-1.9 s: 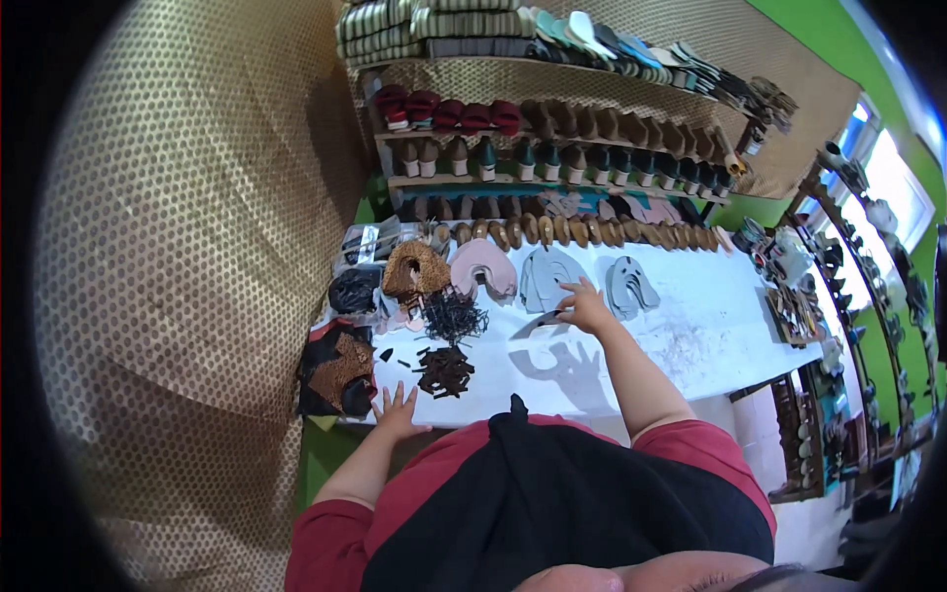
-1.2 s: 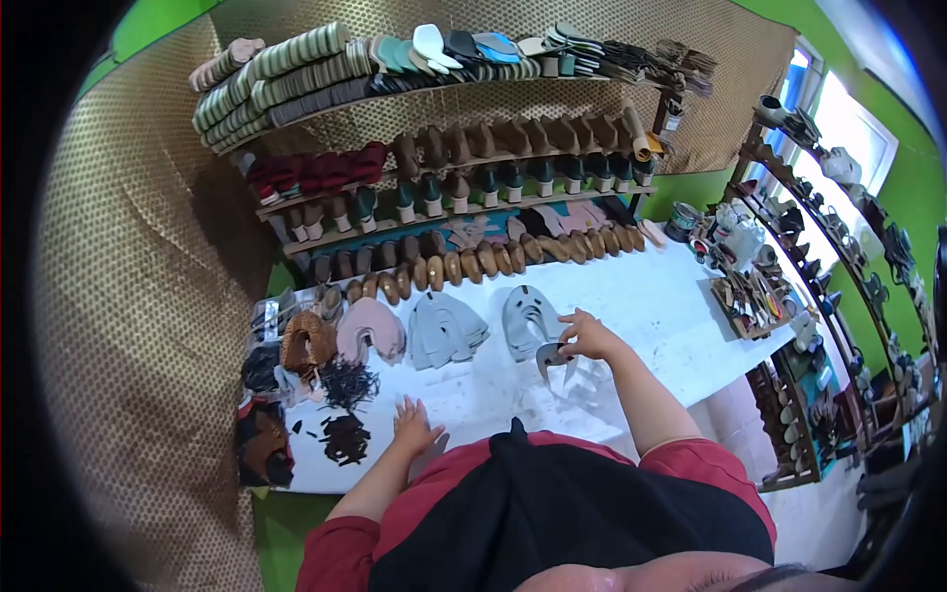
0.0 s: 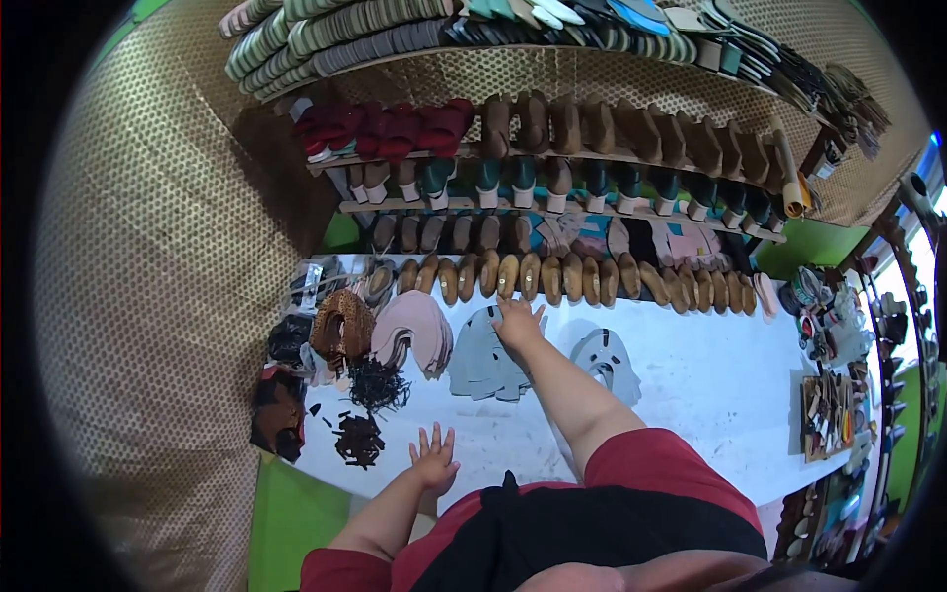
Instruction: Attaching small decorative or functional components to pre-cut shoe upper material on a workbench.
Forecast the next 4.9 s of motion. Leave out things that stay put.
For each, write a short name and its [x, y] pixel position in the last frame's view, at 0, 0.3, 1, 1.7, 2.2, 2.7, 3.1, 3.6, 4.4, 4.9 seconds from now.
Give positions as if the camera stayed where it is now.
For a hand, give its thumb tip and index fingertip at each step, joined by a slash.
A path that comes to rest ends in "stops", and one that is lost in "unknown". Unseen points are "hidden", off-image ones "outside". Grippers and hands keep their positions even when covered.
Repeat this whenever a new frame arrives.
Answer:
grey U-shaped shoe upper: [488, 336] [489, 336] [506, 444] [434, 448] [429, 444] stops
small black strip: hidden hidden hidden hidden hidden hidden [385, 406] [456, 402] [453, 425] [445, 425]
left hand: [460, 467]/[450, 430] [461, 464]/[451, 427] [460, 456]/[453, 422] [336, 443]/[330, 423] [341, 449]/[333, 425] [343, 449]/[340, 428] [344, 448]/[341, 429] [340, 447]/[337, 429] [440, 464]/[440, 434] [438, 457]/[441, 431]
right hand: [495, 323]/[499, 298] [496, 327]/[492, 320] [521, 419]/[513, 410] [425, 437]/[424, 407] [418, 440]/[422, 420] [380, 427]/[379, 423] [386, 427]/[388, 421] [447, 410]/[453, 403] [452, 427]/[458, 425] [455, 428]/[451, 418]

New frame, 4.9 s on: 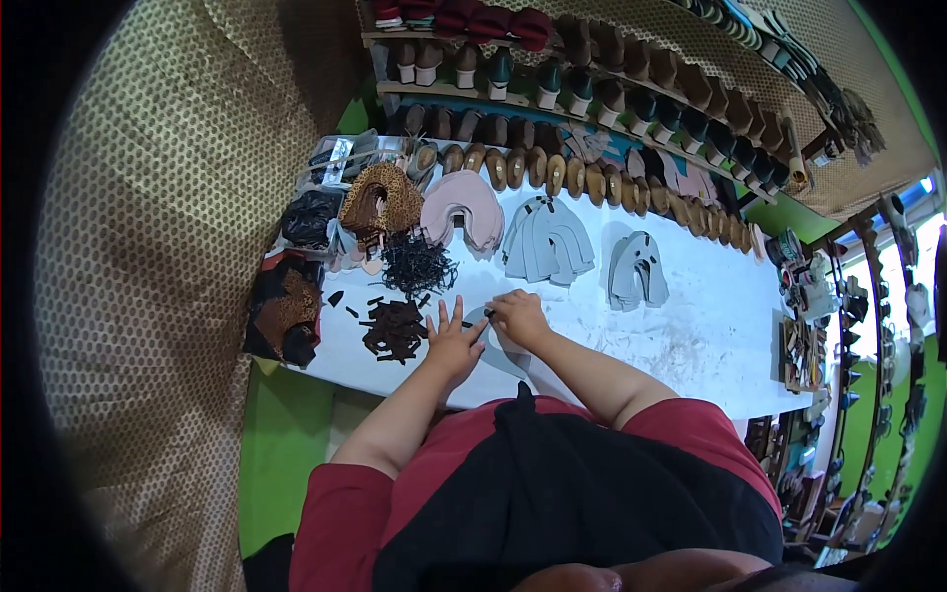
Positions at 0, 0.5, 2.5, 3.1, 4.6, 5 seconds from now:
left hand: [482, 346]/[485, 319] [476, 350]/[462, 315] [470, 328]/[472, 323] [482, 325]/[479, 324] [471, 321]/[470, 322] [481, 326]/[478, 325]
right hand: [500, 315]/[496, 304] [497, 324]/[491, 319] [499, 337]/[489, 321] stops

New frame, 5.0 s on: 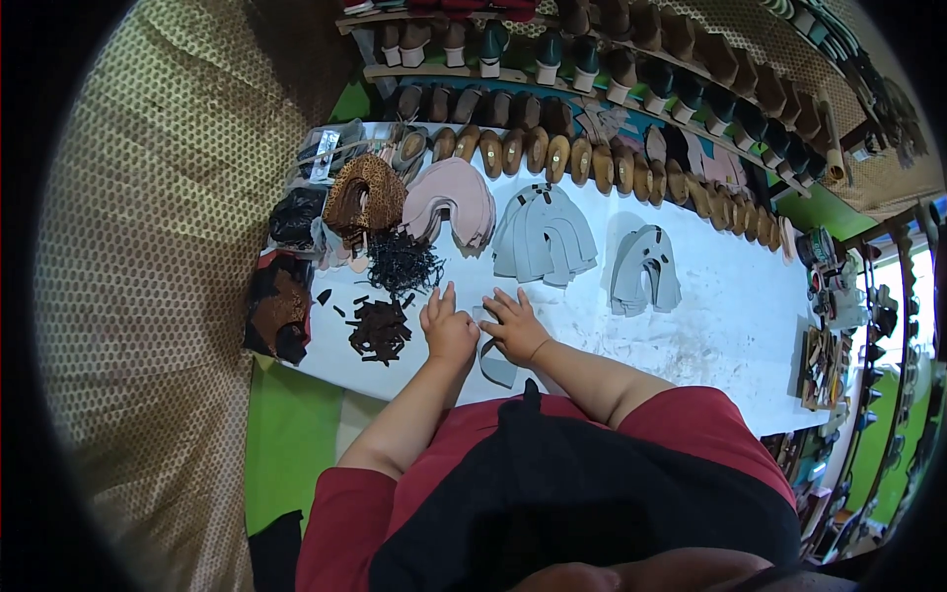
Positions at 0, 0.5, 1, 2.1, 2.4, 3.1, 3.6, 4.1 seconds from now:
left hand: [471, 325]/[469, 324] [464, 323]/[461, 323] [454, 323]/[452, 325] [454, 327]/[454, 326] [453, 327]/[452, 320] [474, 354]/[473, 316] [469, 355]/[468, 313] [380, 352]/[356, 315]
right hand: [494, 341]/[482, 324] [490, 331]/[493, 314] [490, 332]/[493, 315] [485, 343]/[471, 321] [485, 340]/[478, 303] [488, 338]/[485, 295] [491, 335]/[491, 294] [453, 307]/[447, 289]

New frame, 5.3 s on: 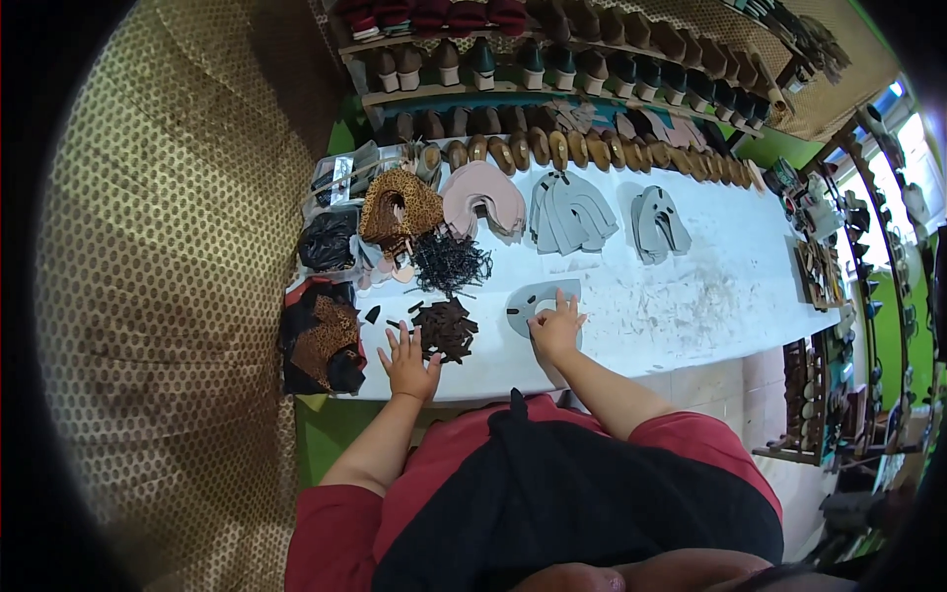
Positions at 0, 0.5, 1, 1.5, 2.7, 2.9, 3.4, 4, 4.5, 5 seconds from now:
right hand: [531, 325]/[535, 326] [536, 324]/[539, 316] [539, 348]/[530, 326] [537, 348]/[528, 325] [541, 344]/[537, 318] [543, 344]/[536, 318] [543, 342]/[542, 309] [540, 342]/[543, 306] [539, 350]/[533, 323] [518, 338]/[523, 298]

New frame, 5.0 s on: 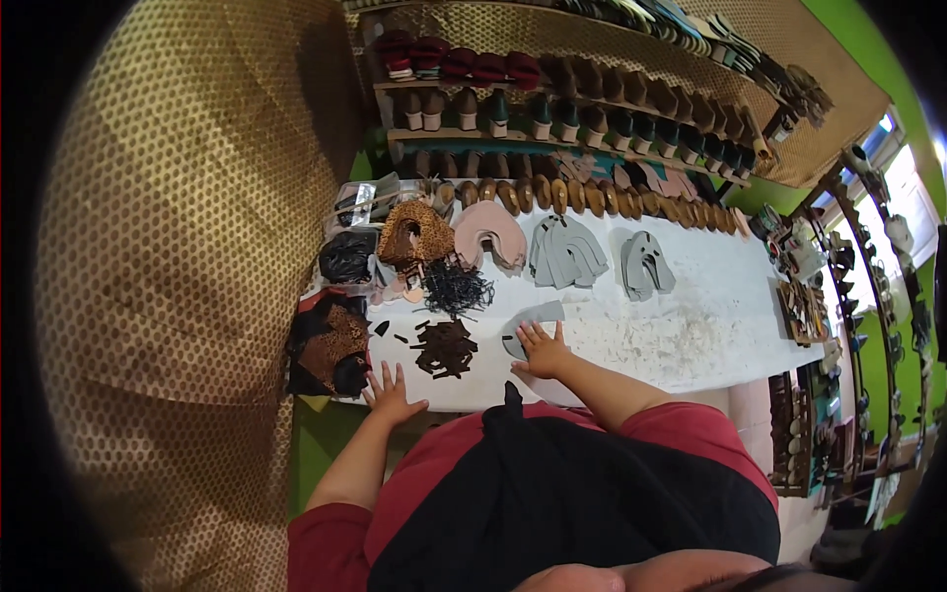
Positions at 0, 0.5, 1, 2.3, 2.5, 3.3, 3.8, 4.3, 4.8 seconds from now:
right hand: [513, 362]/[520, 327] [519, 370]/[520, 343] [531, 347]/[515, 332] [534, 359]/[518, 348] [529, 358]/[514, 340] [508, 370]/[506, 330] [517, 376]/[509, 337] [514, 368]/[508, 327] [511, 336]/[496, 320]

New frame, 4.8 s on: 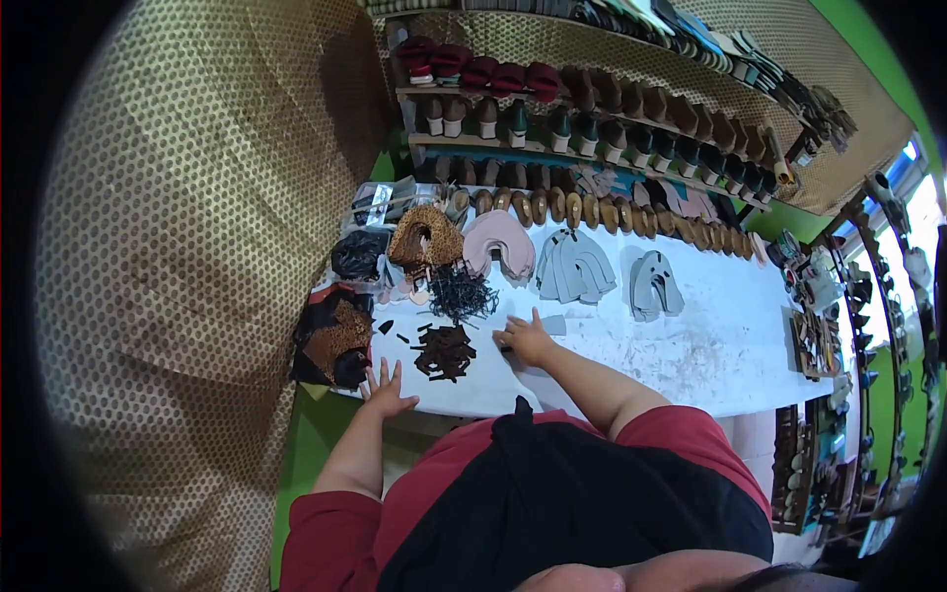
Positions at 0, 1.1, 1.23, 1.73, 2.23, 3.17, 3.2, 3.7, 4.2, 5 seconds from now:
grey U-shaped shoe upper: [518, 340] [633, 322] [646, 328] [655, 280] [646, 281] [651, 272] stops
grey U-shaped shoe upper: [573, 256] [573, 256] [573, 256] [573, 256] [573, 256] [573, 256] [573, 256] [574, 253] [589, 285] [541, 350]
left hand: [420, 404]/[396, 361] [493, 357]/[487, 333] [523, 359]/[510, 326] [542, 380]/[507, 331] unknown
right hand: [511, 348]/[497, 331] [655, 322]/[655, 314] [668, 323]/[667, 316] [652, 272]/[649, 266] [626, 273]/[634, 247] [606, 266]/[610, 243] [601, 261]/[604, 240] [575, 257]/[573, 252] [585, 283]/[585, 276] [522, 347]/[518, 321]

